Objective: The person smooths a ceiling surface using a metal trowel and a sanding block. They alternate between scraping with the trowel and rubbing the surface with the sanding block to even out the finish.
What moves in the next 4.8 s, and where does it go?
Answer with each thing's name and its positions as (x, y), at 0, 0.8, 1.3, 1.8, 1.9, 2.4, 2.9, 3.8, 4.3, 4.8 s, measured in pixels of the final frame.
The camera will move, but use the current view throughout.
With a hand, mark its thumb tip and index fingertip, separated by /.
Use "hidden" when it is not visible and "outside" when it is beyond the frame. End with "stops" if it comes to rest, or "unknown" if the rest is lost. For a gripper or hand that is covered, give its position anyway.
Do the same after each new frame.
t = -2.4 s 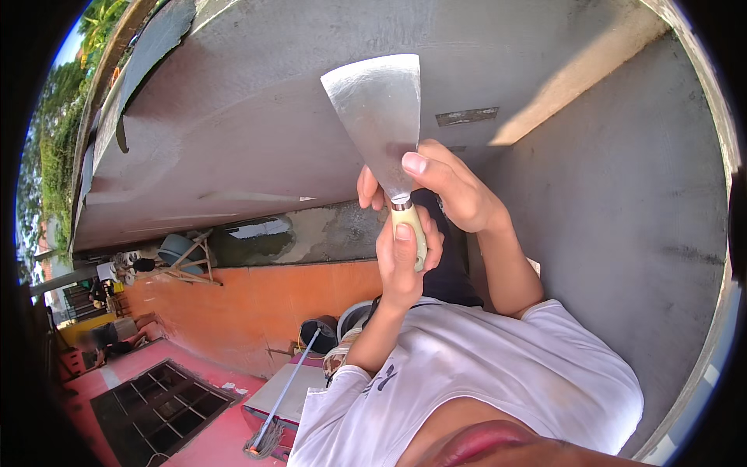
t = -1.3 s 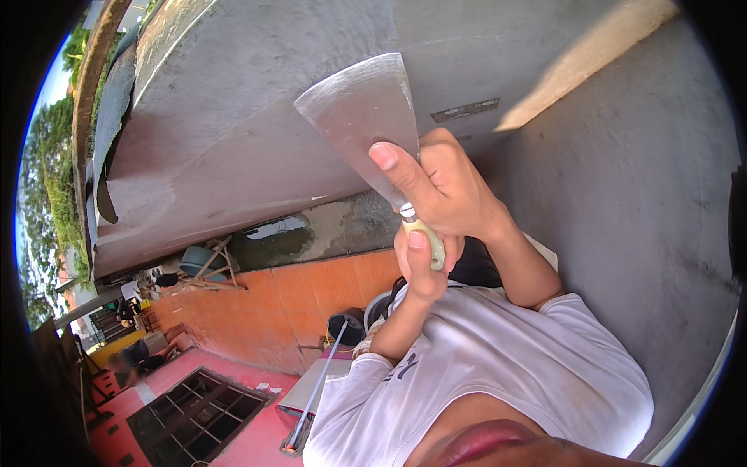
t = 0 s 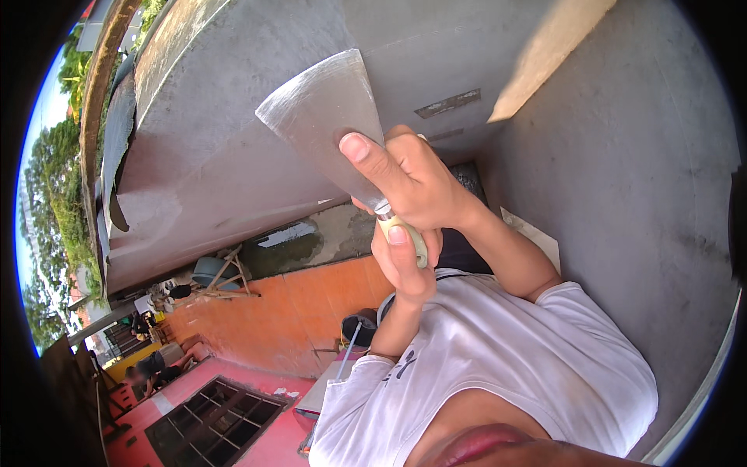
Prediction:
metal scraper trowel with cream handle: (354, 161) (343, 150) (352, 160) (346, 143) (339, 137) (355, 153) (350, 140) (355, 139) (378, 146) (391, 141)
left hand: (388, 232)/(420, 214) (383, 232)/(414, 212) (382, 236)/(416, 219) (376, 222)/(410, 210) (372, 221)/(408, 208) (384, 236)/(419, 213) (383, 228)/(418, 205) (384, 233)/(430, 213) (401, 225)/(443, 214) (410, 213)/(453, 187)
right hand: (346, 141)/(397, 192) (340, 134)/(393, 196) (349, 134)/(388, 199) (342, 116)/(378, 187) (331, 108)/(375, 185) (346, 126)/(392, 193) (339, 99)/(388, 183) (342, 99)/(389, 191) (365, 111)/(414, 185) (371, 100)/(422, 172)

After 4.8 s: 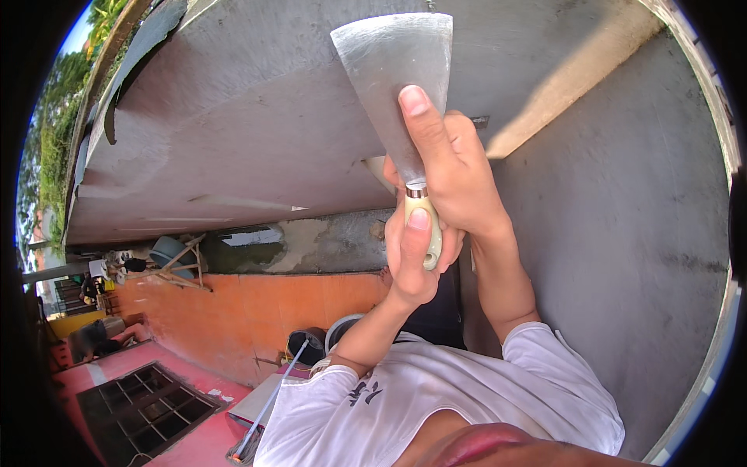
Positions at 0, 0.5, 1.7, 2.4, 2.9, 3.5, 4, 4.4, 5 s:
metal scraper trowel with cream handle: (407, 138) (416, 105) (429, 90) (419, 79) (407, 125) (390, 122) (383, 98) (394, 120) (385, 101)
left hand: (410, 211)/(451, 201) (411, 199)/(460, 204) (417, 192)/(475, 199) (415, 188)/(469, 186) (419, 228)/(465, 188) (408, 226)/(458, 223) (402, 209)/(453, 202) (413, 226)/(453, 205) (398, 215)/(443, 199)
right hand: (405, 90)/(429, 175) (427, 48)/(406, 154) (434, 33)/(405, 139) (418, 23)/(416, 136) (412, 57)/(425, 172) (386, 72)/(433, 172) (385, 46)/(434, 160) (402, 67)/(434, 176) (395, 46)/(426, 165)

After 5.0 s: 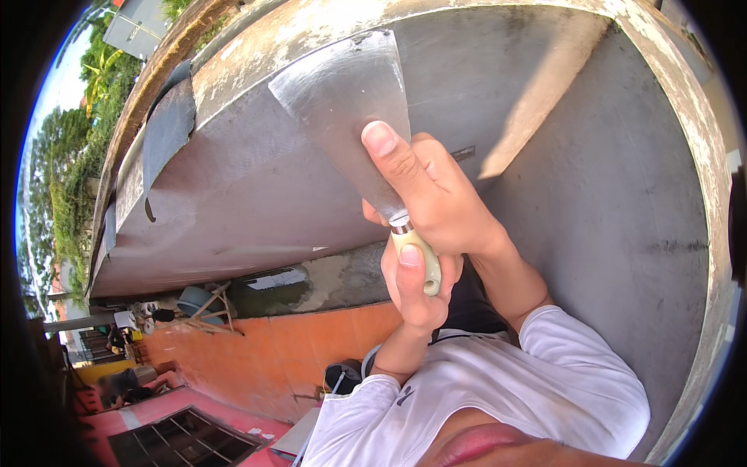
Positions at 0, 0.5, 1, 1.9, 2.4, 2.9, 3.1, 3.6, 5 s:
metal scraper trowel with cream handle: (375, 165) (383, 199) (374, 186) (371, 158) (363, 204) (341, 329) (347, 303) hidden (336, 273)
left hand: (400, 256)/(439, 234) (400, 269)/(433, 251) (394, 266)/(432, 250) (382, 246)/(447, 225) (419, 271)/(422, 241) (358, 334)/(354, 327) (347, 327)/(343, 322) (383, 352)/(385, 351) (345, 313)/(325, 288)
right hand: (371, 125)/(417, 211) (375, 169)/(412, 233) (375, 151)/(403, 227) (379, 111)/(409, 211) (334, 193)/(354, 246) (323, 333)/(322, 329) (332, 278)/(315, 278) (405, 258)/(411, 256) (382, 313)/(378, 306)

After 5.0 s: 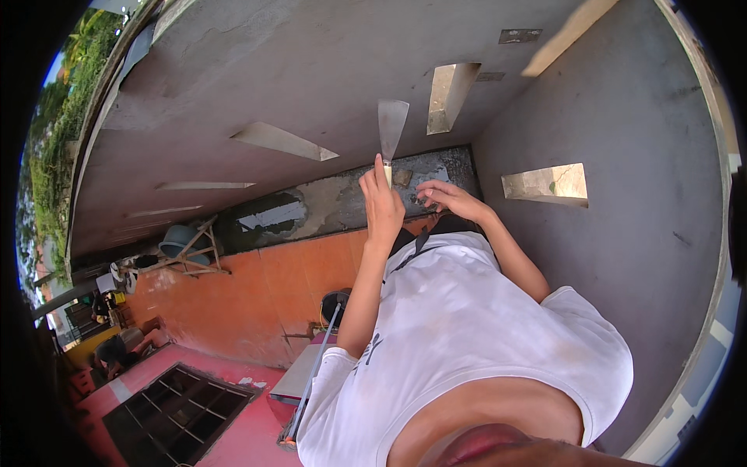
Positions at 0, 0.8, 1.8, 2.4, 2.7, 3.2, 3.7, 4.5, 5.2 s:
metal scraper trowel with cream handle: (389, 142) (489, 142) (510, 172) (483, 165) (460, 171) (464, 154) (470, 147) (478, 166) (520, 173)
left hand: (391, 191)/(376, 156) (451, 140)/(492, 118) (436, 229)/(427, 182) (461, 151)/(468, 158) (461, 139)/(474, 158) (463, 124)/(475, 143) (469, 122)/(480, 141) (475, 139)/(479, 158) (487, 190)/(486, 197)
right hand: (429, 192)/(419, 191) (502, 172)/(488, 146) (511, 192)/(502, 186) (489, 182)/(476, 181) (507, 176)/(477, 193) (494, 183)/(489, 183) (502, 187)/(505, 188) (490, 177)/(481, 179) (521, 168)/(503, 193)

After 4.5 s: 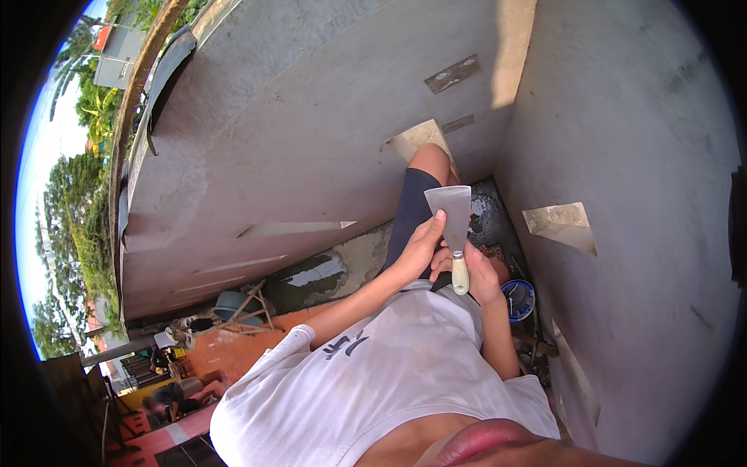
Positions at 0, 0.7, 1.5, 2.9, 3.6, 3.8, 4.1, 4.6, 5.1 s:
metal scraper trowel with cream handle: (455, 237) (490, 247) (480, 203) (385, 107) (375, 100) (362, 99) (366, 109) (362, 110) (369, 108)
left hand: (442, 212)/(461, 222) (459, 269)/(468, 270) (450, 231)/(454, 206) (354, 73)/(371, 58) (349, 63)/(361, 52) (343, 64)/(356, 53) (345, 73)/(358, 63) (340, 74)/(351, 69) (351, 74)/(362, 65)
right hand: (466, 250)/(458, 252) (490, 240)/(471, 275) (476, 187)/(474, 229) (407, 156)/(406, 103) (404, 148)/(394, 102) (388, 149)/(380, 103) (392, 159)/(384, 114) (387, 166)/(385, 110) (399, 166)/(392, 109)

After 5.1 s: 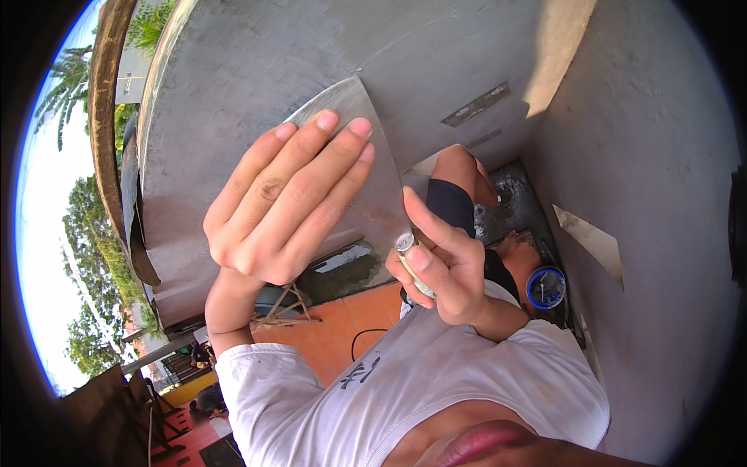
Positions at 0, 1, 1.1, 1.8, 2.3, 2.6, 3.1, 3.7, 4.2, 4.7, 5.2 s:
metal scraper trowel with cream handle: (371, 195) (396, 180) (411, 149) (417, 152) (418, 174) (408, 174) (426, 136) (420, 129) (420, 157) (397, 102) (413, 147)
left hand: (340, 157)/(352, 143) (355, 139)/(370, 117) (359, 115)/(375, 89) (361, 128)/(380, 101) (373, 137)/(392, 110) (361, 137)/(380, 108) (361, 104)/(387, 76) (339, 89)/(381, 58) (338, 104)/(380, 80) (292, 58)/(337, 19) (341, 100)/(376, 75)
right hand: (413, 253)/(401, 180) (439, 229)/(425, 158) (449, 217)/(435, 139) (450, 211)/(440, 142) (456, 220)/(452, 145) (446, 223)/(439, 151) (466, 208)/(456, 124) (467, 207)/(455, 118) (461, 210)/(445, 130) (458, 190)/(435, 88) (463, 203)/(445, 125)

